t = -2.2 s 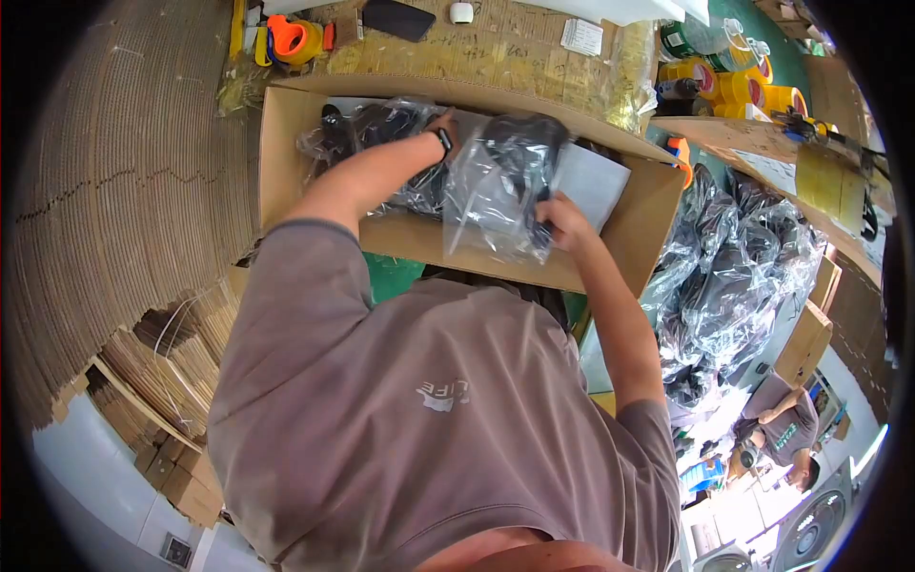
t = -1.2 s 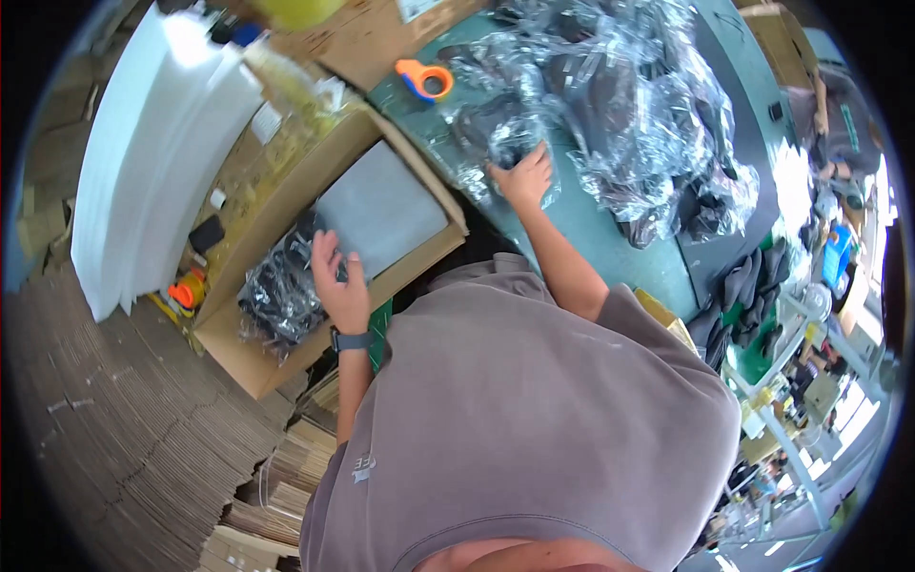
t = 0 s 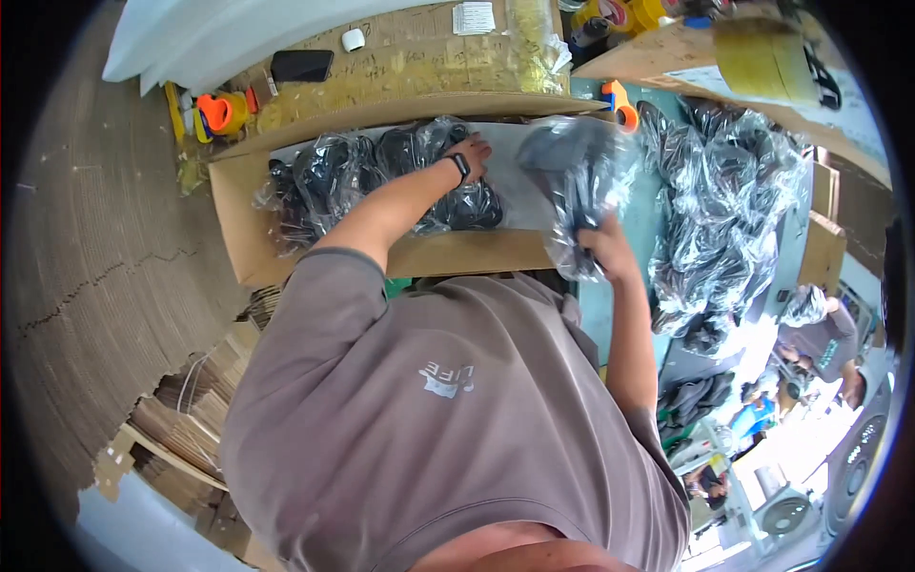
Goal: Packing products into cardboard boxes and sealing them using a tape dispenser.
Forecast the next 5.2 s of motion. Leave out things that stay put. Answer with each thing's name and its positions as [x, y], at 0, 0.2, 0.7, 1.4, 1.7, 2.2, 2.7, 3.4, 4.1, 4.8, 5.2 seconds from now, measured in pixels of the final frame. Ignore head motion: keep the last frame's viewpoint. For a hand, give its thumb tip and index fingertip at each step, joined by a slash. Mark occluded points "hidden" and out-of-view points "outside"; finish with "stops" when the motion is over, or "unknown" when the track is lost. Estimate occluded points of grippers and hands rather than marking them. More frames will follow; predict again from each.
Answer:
black product in clear plastic bag: [575, 186] [528, 172] [507, 169] [505, 164] [495, 164] [495, 164] [495, 164] [495, 164] [495, 164] [495, 164] hidden
black product in clear plastic bag: hidden hidden hidden [692, 226] [592, 211] [550, 174] [548, 171] [548, 171] [548, 171] hidden hidden
left hand: [471, 172]/[471, 167] [475, 172]/[480, 151] [431, 231]/[420, 195] [537, 203]/[547, 185] [514, 217]/[533, 197] [445, 248]/[453, 219] [443, 221]/[437, 190] [415, 169]/[387, 143] [319, 179]/[292, 187] unknown
right hand: [587, 239]/[578, 199] [545, 196]/[543, 178] [664, 136]/[677, 121] [716, 247]/[725, 229] [623, 199]/[639, 152] [540, 158]/[564, 128] [516, 182]/[517, 147] [639, 158]/[694, 153] [512, 155]/[552, 133] [470, 98]/[461, 70] [467, 154]/[472, 130]

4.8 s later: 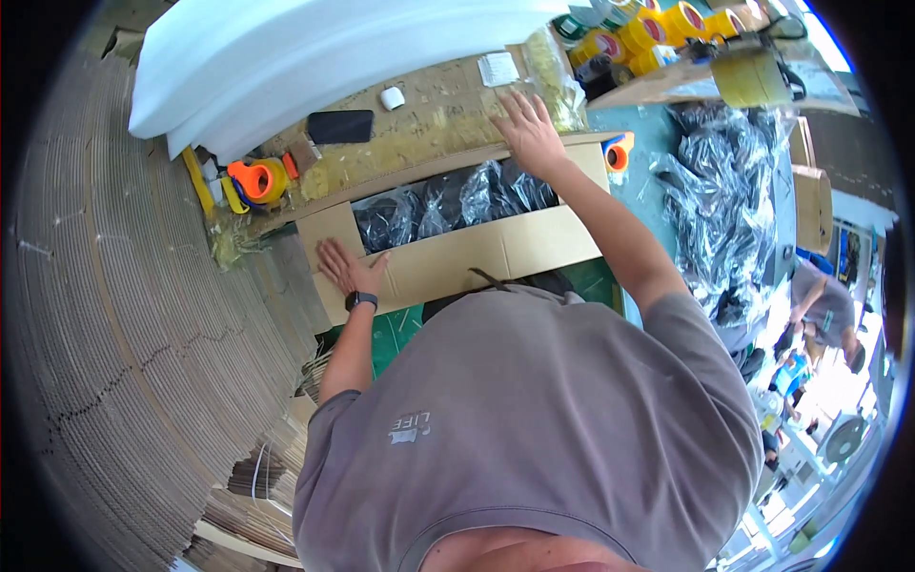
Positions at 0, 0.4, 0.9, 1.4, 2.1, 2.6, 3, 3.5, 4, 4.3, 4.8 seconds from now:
long brown cardboard box: [457, 229] [475, 225] [472, 219] [463, 266] [460, 240] [487, 231] [442, 282] [367, 334] [413, 260] [442, 261] [447, 273]
orange and blue tape dispenser: [618, 154] [618, 154] [620, 147] [472, 179] [490, 316] [599, 272] [593, 351] [403, 373] [287, 299] [354, 292] [580, 282]
right hand: [512, 144]/[501, 120] [515, 196]/[513, 173] [620, 153]/[636, 146] [453, 165]/[468, 154] [482, 329]/[493, 318] [596, 255]/[625, 237] [584, 345]/[581, 327] [431, 395]/[401, 373] [296, 313]/[289, 298] [367, 311]/[355, 293] [593, 299]/[582, 281]

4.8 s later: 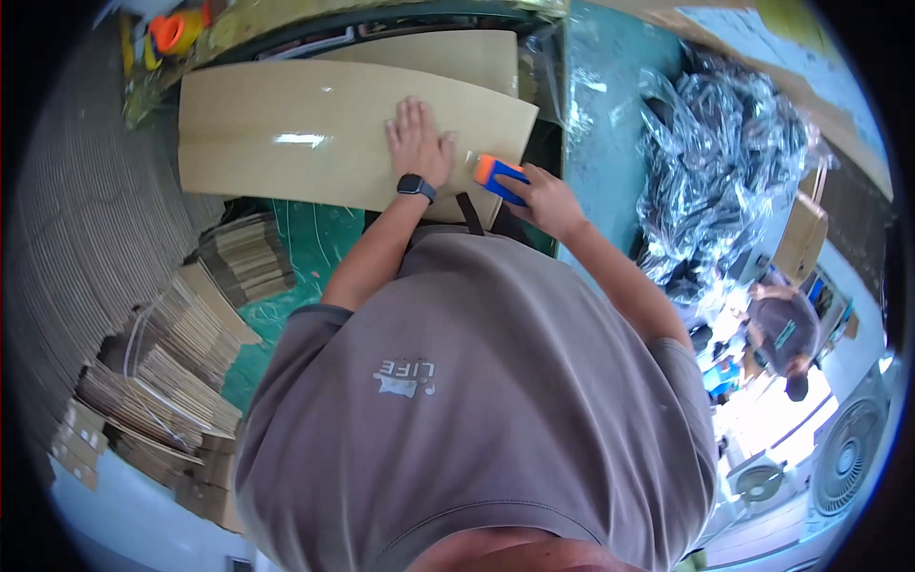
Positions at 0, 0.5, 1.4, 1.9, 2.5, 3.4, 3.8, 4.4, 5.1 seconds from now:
long brown cardboard box: [350, 140] [344, 139] [339, 126] [339, 126] [339, 126] [339, 126] [339, 126] [339, 126] [350, 129]
orange and blue tape dispenser: [502, 179] [520, 152] outside stops
small white printed label: hidden hidden outside [480, 199] [547, 243] [585, 252] [418, 150] [528, 167] hidden
yellowish label backing paper: hidden hidden hidden hidden hidden [585, 255] [563, 88] hidden hidden
left hand: [446, 136]/[417, 103] [438, 136]/[408, 105] [359, 177]/[368, 147] [488, 190]/[491, 193] [550, 241]/[543, 224] [580, 263]/[566, 243] [410, 160]/[405, 161] [509, 174]/[530, 169] [328, 159]/[291, 134]
right hand: [513, 205]/[504, 178] [517, 165]/[523, 147] outside [516, 205]/[507, 195] [565, 260]/[561, 264] [580, 290]/[589, 289] [554, 105]/[561, 98] [546, 146]/[520, 151] [516, 100]/[513, 103]

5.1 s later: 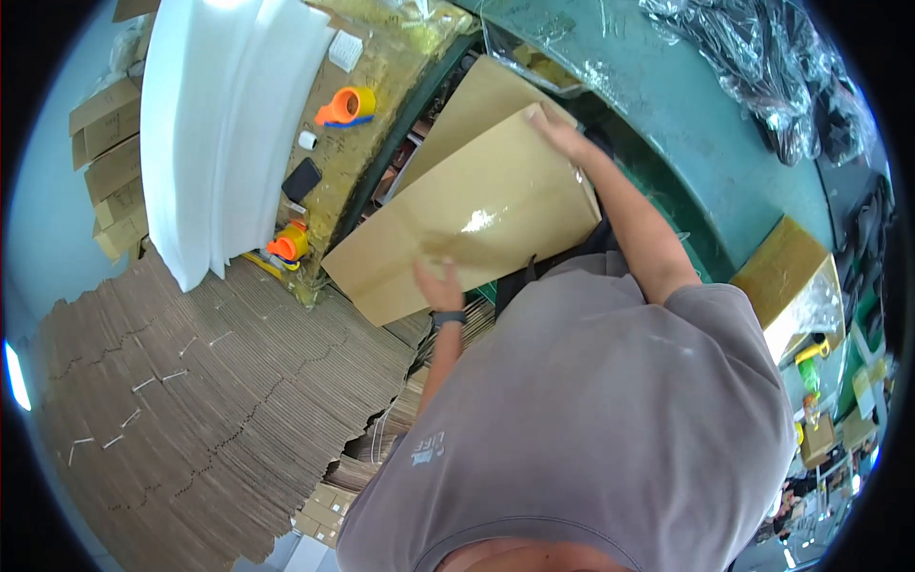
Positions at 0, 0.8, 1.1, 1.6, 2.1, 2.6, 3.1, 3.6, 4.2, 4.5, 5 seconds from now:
long brown cardboard box: [465, 217] [531, 282] [627, 398] [604, 481] [576, 501] [574, 518] [580, 530] [596, 534] [611, 511] stops
left hand: [449, 258]/[414, 257] [359, 271]/[360, 270] [574, 330]/[533, 292] [670, 489]/[679, 472] [605, 529]/[614, 522] [601, 534]/[608, 529] [605, 541]/[611, 536] [621, 536]/[626, 531] [626, 511]/[635, 508] [624, 509]/[635, 508] [642, 515]/[650, 514]
right hand: [529, 111]/[546, 104] [661, 349]/[660, 345] [642, 466]/[632, 453] [538, 511]/[529, 499] [515, 503]/[509, 491] [528, 526]/[525, 517] [540, 537]/[536, 530] [568, 544]/[563, 539] [595, 518]/[588, 517] [594, 514]/[587, 515] [602, 521]/[597, 524]

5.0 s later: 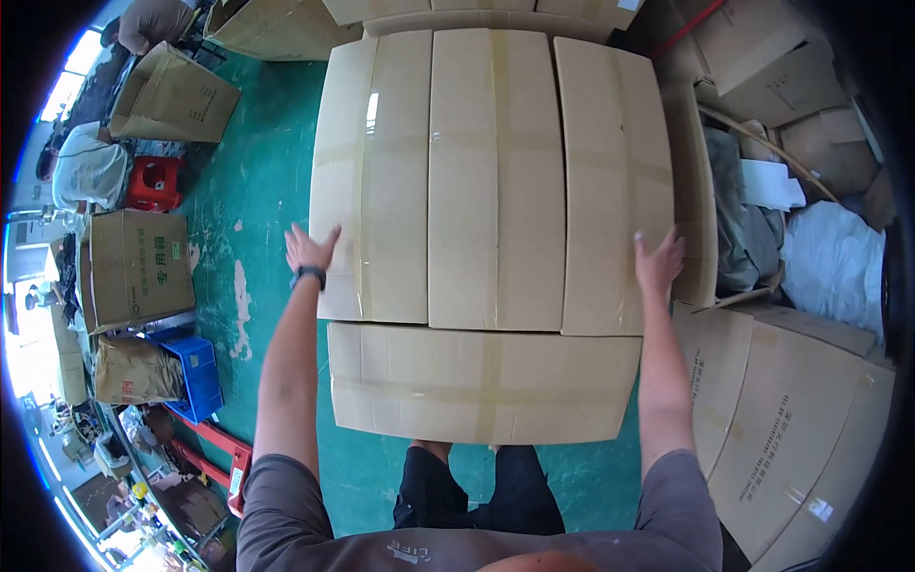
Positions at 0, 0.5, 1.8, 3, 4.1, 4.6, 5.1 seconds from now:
left hand: [340, 229]/[291, 224] [352, 165]/[322, 163] [388, 473]/[376, 461] outside outside outside outside
right hand: [640, 237]/[679, 229] [656, 199]/[680, 213] [581, 441]/[603, 437] outside/[338, 570] outside outside outside

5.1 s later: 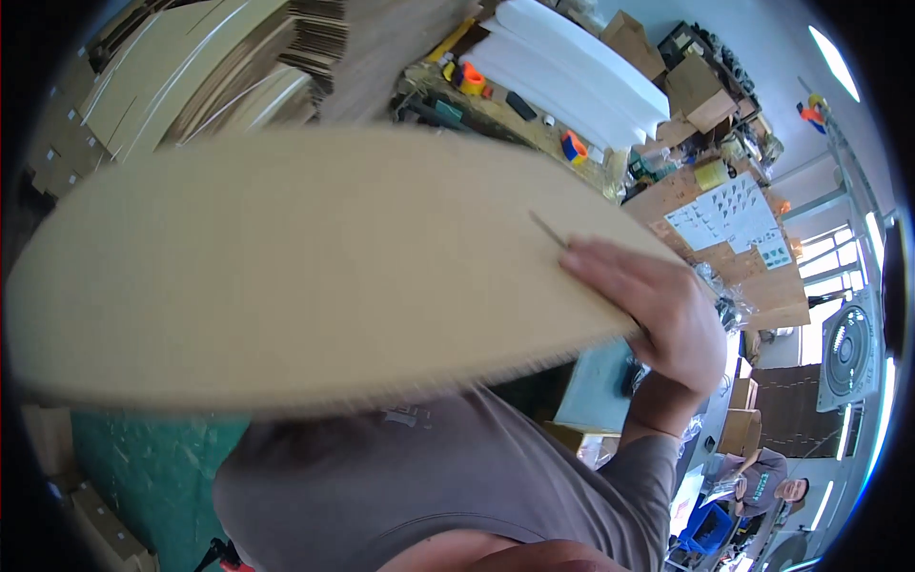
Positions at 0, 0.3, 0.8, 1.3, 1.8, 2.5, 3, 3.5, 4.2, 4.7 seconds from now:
orange and blue tape dispenser: [573, 147] [573, 147] [573, 147] [573, 147] [573, 147] [573, 147] [571, 138] [539, 131] [516, 224] [504, 109]
foldable brown cardboard carton: [336, 265] [444, 277] [484, 190] [495, 155] [512, 152] [541, 144] [529, 157] [502, 138] [521, 139] [497, 66]
left hand: [237, 378]/[244, 356] [387, 265]/[400, 250] [358, 162]/[339, 174] [373, 148]/[361, 143] [435, 146]/[424, 131] [475, 131]/[460, 97] [499, 141]/[499, 118] [513, 140]/[520, 112] [510, 137]/[517, 107] [490, 67]/[495, 79]
right hand: [609, 304]/[553, 256] [655, 243]/[631, 228] [627, 230]/[611, 218] [640, 178]/[643, 174] [579, 186]/[588, 185] [569, 143]/[571, 127] [571, 134]/[573, 137] [528, 98]/[531, 106] [521, 197]/[530, 197] [508, 92]/[509, 71]

